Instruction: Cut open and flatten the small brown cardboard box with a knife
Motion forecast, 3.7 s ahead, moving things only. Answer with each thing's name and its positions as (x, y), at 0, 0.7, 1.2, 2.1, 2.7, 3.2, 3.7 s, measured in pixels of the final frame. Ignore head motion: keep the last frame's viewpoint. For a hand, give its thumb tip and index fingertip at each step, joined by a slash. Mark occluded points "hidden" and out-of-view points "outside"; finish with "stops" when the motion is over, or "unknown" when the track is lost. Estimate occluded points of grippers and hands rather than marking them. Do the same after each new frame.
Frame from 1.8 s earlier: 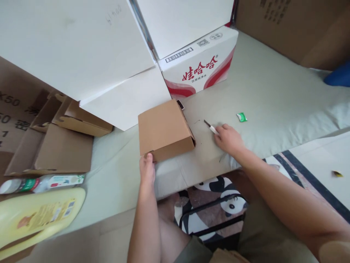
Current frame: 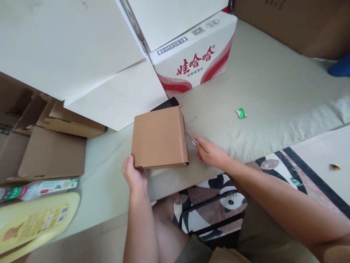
small brown cardboard box: (160, 138) (160, 138) (160, 137) (159, 138) (165, 138) (169, 139) (172, 139)
white utility knife: (197, 145) (197, 145) (197, 145) (209, 139) (217, 134) stops
left hand: (132, 155)/(133, 163) (134, 154)/(136, 160) (134, 155)/(136, 161) (134, 155)/(136, 161) (136, 156)/(142, 157) (143, 157)/(145, 161) (148, 161)/(147, 161)
right hand: (196, 145)/(190, 140) (195, 147)/(190, 143) (195, 148)/(190, 144) (208, 136)/(202, 127) (194, 148)/(188, 133) (194, 160)/(192, 159) (195, 151)/(192, 138)

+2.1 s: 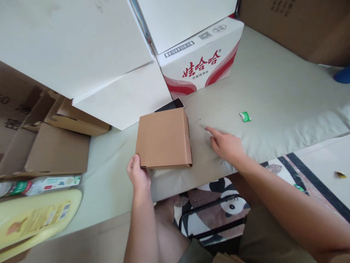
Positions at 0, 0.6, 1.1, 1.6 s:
small brown cardboard box: (164, 138) (169, 138) (173, 140) (176, 140)
white utility knife: (213, 141) (222, 136) stops
left hand: (138, 154)/(139, 160) (140, 155)/(145, 156) (148, 157)/(149, 161) (152, 160)/(151, 161)
right hand: (212, 138)/(205, 129) (198, 149)/(192, 135) (198, 161)/(196, 161) (199, 152)/(196, 140)

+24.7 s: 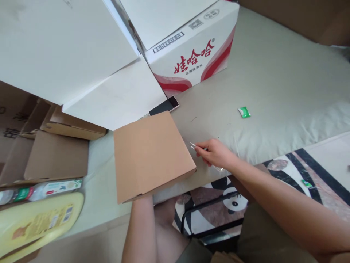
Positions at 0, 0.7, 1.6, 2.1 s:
white utility knife: (200, 148) (199, 144) (198, 149) (197, 158)
right hand: (194, 148)/(200, 158) (200, 145)/(202, 156) (200, 153)/(209, 160) (201, 162)/(208, 170)

